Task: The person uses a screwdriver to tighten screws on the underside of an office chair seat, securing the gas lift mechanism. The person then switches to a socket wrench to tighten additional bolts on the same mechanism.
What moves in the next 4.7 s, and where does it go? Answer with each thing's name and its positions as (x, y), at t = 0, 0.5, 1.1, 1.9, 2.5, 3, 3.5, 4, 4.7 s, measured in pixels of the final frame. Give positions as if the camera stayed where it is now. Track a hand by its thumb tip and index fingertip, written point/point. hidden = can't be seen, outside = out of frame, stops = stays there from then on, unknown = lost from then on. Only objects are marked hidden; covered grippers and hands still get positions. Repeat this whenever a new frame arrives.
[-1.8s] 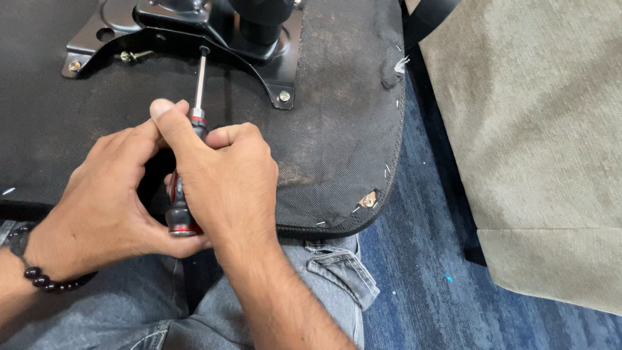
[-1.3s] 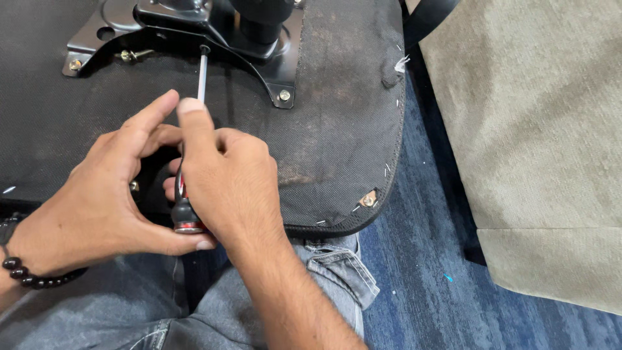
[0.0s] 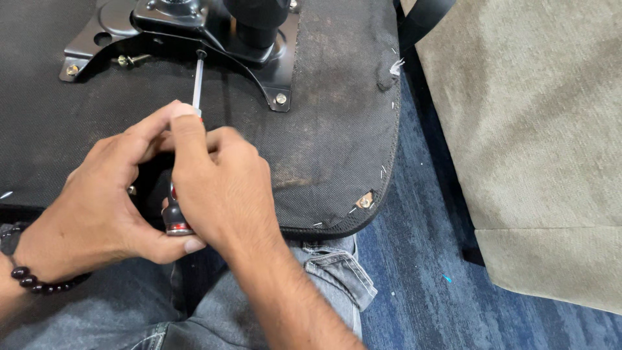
left hand: (194, 242)/(189, 110) (199, 239)/(176, 109) (194, 238)/(183, 117) (191, 250)/(179, 119) (199, 248)/(178, 113) (203, 246)/(184, 122) (194, 261)/(176, 113) (205, 248)/(181, 118) (203, 248)/(179, 114)
right hand: (187, 114)/(190, 159) (175, 123)/(205, 148) (172, 113)/(185, 161) (168, 109)/(171, 163) (177, 106)/(166, 155) (169, 113)/(165, 161) (193, 110)/(162, 147) (153, 121)/(171, 175) (187, 111)/(172, 164)

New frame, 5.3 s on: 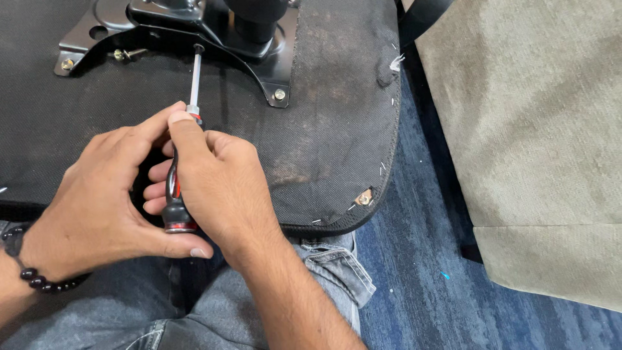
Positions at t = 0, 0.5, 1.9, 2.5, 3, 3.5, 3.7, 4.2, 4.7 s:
left hand: (206, 252)/(180, 109) (202, 243)/(174, 111) (207, 245)/(171, 115) (201, 249)/(171, 116) (206, 248)/(170, 119) (200, 236)/(170, 117) (198, 236)/(170, 113) (199, 234)/(178, 117) (202, 236)/(181, 116)
right hand: (180, 108)/(162, 157) (190, 106)/(162, 157) (185, 108)/(185, 147) (190, 108)/(187, 153) (173, 112)/(188, 155) (173, 112)/(179, 161) (157, 118)/(180, 167) (165, 123)/(180, 159) (161, 123)/(177, 160)

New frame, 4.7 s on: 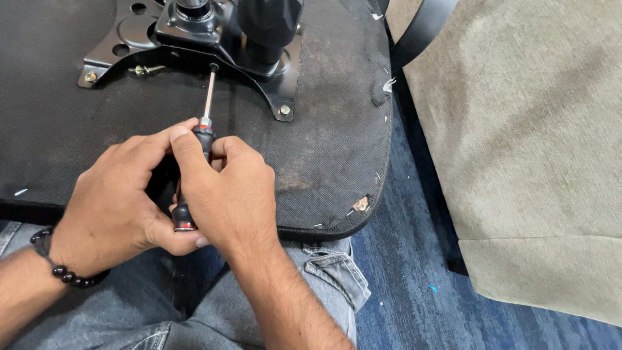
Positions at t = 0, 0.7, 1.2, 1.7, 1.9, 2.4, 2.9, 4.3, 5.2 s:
left hand: (208, 239)/(193, 127) (206, 241)/(191, 127) (211, 246)/(182, 124) (215, 245)/(187, 131) (215, 244)/(185, 132) (213, 243)/(181, 138) (216, 249)/(190, 135) (215, 248)/(194, 145) (195, 232)/(189, 131)
right hand: (180, 132)/(190, 166) (186, 128)/(205, 161) (190, 122)/(181, 164) (180, 131)/(189, 173) (173, 134)/(186, 172) (175, 124)/(204, 157) (189, 121)/(195, 159) (194, 126)/(187, 164) (187, 137)/(206, 160)

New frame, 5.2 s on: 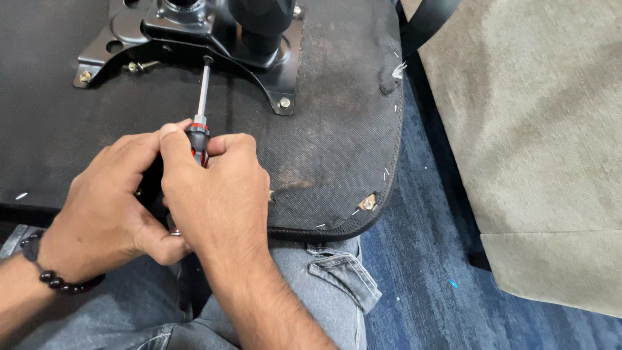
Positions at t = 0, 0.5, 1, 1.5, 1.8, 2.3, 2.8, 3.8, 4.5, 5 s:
red and black screwdriver: (196, 149) (194, 152) (210, 141) (197, 140) (182, 137) (191, 137) (193, 137) (202, 144) (197, 142) (202, 144)
left hand: (194, 232)/(185, 128) (195, 239)/(179, 128) (169, 101)/(181, 127) (205, 76)/(207, 106) (200, 76)/(192, 114) (205, 91)/(196, 127) (204, 89)/(192, 134) (218, 118)/(200, 159) (226, 115)/(208, 155) (223, 120)/(209, 154)
right hand: (179, 135)/(203, 157) (175, 139)/(189, 169) (216, 121)/(182, 161) (187, 128)/(199, 158) (175, 125)/(184, 154) (215, 134)/(177, 146) (222, 142)/(168, 162) (191, 166)/(188, 181) (226, 168)/(172, 196) (206, 167)/(174, 193)

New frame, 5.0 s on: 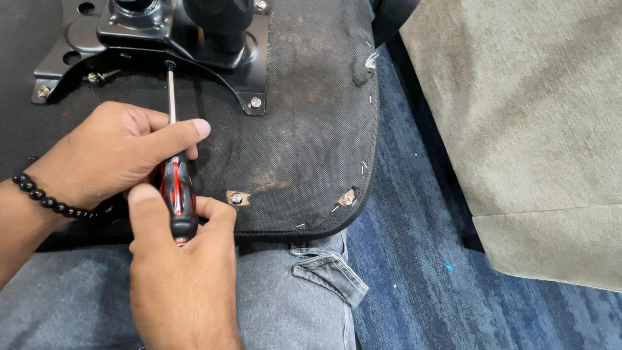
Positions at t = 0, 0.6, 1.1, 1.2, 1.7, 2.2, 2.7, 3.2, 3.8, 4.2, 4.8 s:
red and black screwdriver: (176, 159) (172, 159) (178, 164) (177, 160) (176, 162) (172, 169) (190, 156) (290, 47) (280, 12) (280, 8) outside
left hand: (197, 133)/(187, 168) (193, 121)/(185, 153) (190, 126)/(186, 166) (191, 122)/(181, 166) (192, 124)/(186, 162) (184, 122)/(184, 160) (135, 90)/(160, 121) (37, 13)/outside (154, 58)/outside (164, 76)/outside (146, 95)/(103, 44)
right hand: (178, 184)/(150, 213) (190, 179)/(146, 211) (203, 179)/(145, 205) (191, 174)/(159, 195) (205, 172)/(152, 194) (179, 183)/(161, 184) (174, 165)/(193, 177) (249, 39)/(248, 74) outside/(232, 12) outside outside

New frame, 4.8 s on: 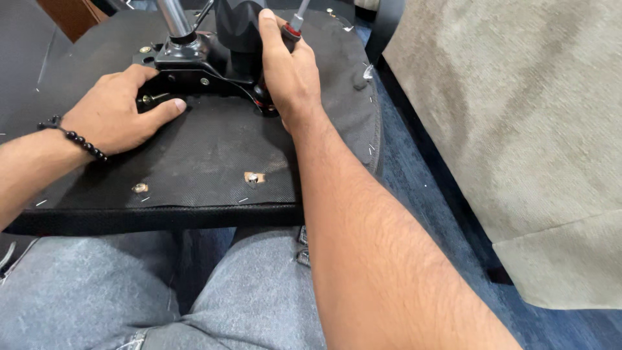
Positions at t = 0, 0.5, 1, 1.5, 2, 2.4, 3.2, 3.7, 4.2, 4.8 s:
red and black screwdriver: (291, 35) (288, 31) (290, 45) (288, 42) (285, 42) (288, 49) (273, 45) (273, 46) (266, 48) (266, 52)
black office chair seat with gas lift mechanism: (197, 99) (193, 84) (185, 93) (185, 92) (188, 91) (183, 86) (180, 84) stops
left hand: (179, 106)/(150, 73) (174, 87)/(141, 59) (171, 74)/(140, 74) (167, 72)/(132, 76) (168, 67)/(143, 77) (167, 68)/(134, 73) (167, 70)/(139, 55) (163, 74)/(137, 66) stops
right hand: (268, 13)/(264, 15) (266, 9)/(262, 18) (267, 18)/(254, 58) (268, 18)/(261, 52) (269, 19)/(259, 58) (262, 20)/(249, 70) (238, 44)/(241, 76) (238, 47)/(242, 76) (237, 49)/(242, 75) (233, 52)/(243, 76)

